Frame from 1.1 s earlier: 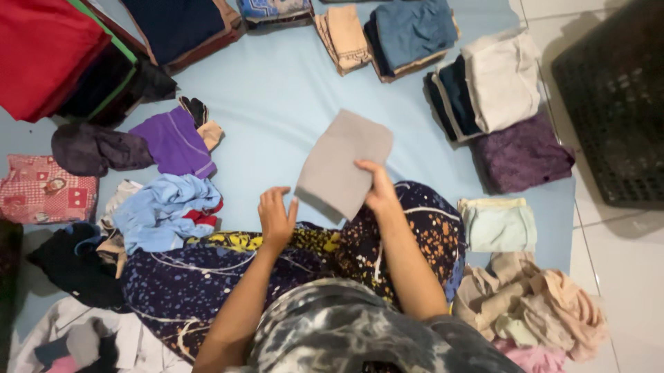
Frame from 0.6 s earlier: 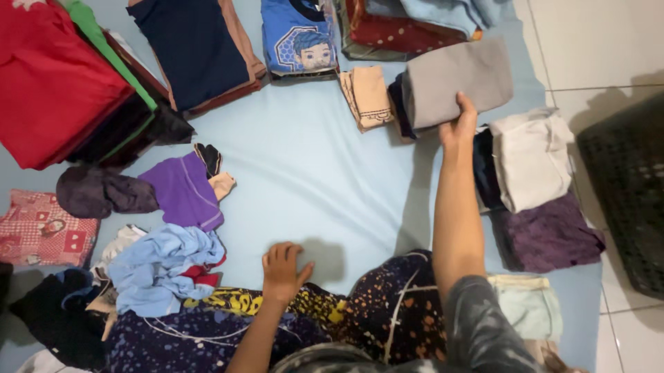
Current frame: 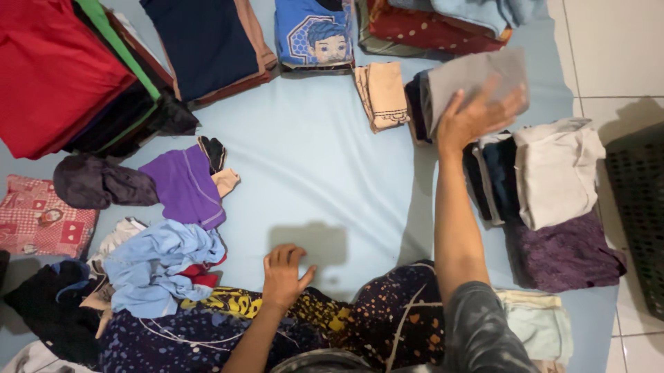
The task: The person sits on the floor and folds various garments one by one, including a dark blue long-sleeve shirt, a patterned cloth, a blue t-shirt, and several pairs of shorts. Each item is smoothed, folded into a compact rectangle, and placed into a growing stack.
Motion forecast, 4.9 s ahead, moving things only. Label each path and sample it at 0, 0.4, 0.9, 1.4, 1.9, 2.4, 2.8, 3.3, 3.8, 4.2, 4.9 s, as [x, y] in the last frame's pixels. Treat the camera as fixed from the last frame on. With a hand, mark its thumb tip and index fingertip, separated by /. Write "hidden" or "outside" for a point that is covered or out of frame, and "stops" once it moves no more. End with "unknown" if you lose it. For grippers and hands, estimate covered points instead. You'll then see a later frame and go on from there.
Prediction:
folded gray garment: [475, 88] [468, 100] [459, 149] stops
light blue boxer shorts with red waistband: [162, 265] [162, 265] [162, 265] [155, 268] outside outside outside outside [317, 364] [309, 309] [310, 246]
left hand: [314, 267]/[302, 253] [311, 273]/[300, 256] [307, 264]/[294, 250] [211, 238]/[200, 230] [202, 291]/[201, 275] [208, 361]/outside [175, 280]/[166, 257] [165, 270]/[163, 246] [145, 250]/[134, 242] [242, 323]/[245, 317] [296, 275]/[283, 240]
right hand: [458, 94]/[497, 78] [435, 88]/[460, 72] [330, 248]/[331, 227] [320, 281]/[319, 266] [284, 318]/[285, 296] [340, 358]/[311, 356] [609, 348]/[592, 329] [610, 258]/[592, 252] [547, 241]/[550, 239] [437, 307]/[438, 302] [355, 259]/[358, 215]

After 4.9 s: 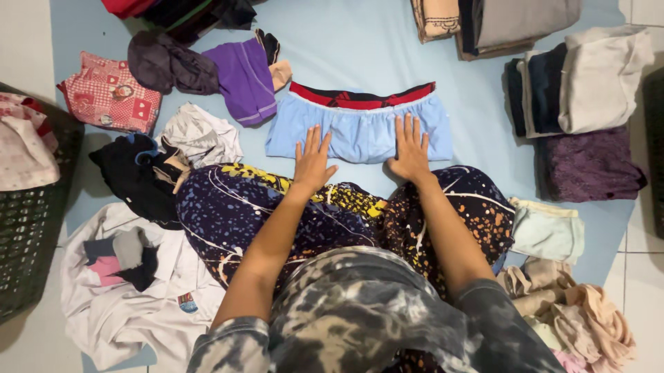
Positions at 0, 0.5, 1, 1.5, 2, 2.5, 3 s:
light blue boxer shorts with red waistband: [361, 126] [360, 121] [360, 119] [389, 145] [372, 157] [474, 170] [630, 71]
left hand: [336, 169]/[327, 133] [337, 162]/[333, 137] [337, 159]/[332, 136] [334, 142]/[371, 141] [354, 155]/[361, 147] [396, 161]/[395, 156] [370, 168]/[372, 153]
right hand: [392, 160]/[401, 115] [404, 131]/[415, 107] [405, 126]/[414, 105] [431, 145]/[403, 127] [432, 160]/[410, 147] [494, 171]/[483, 164] [636, 85]/[643, 80]

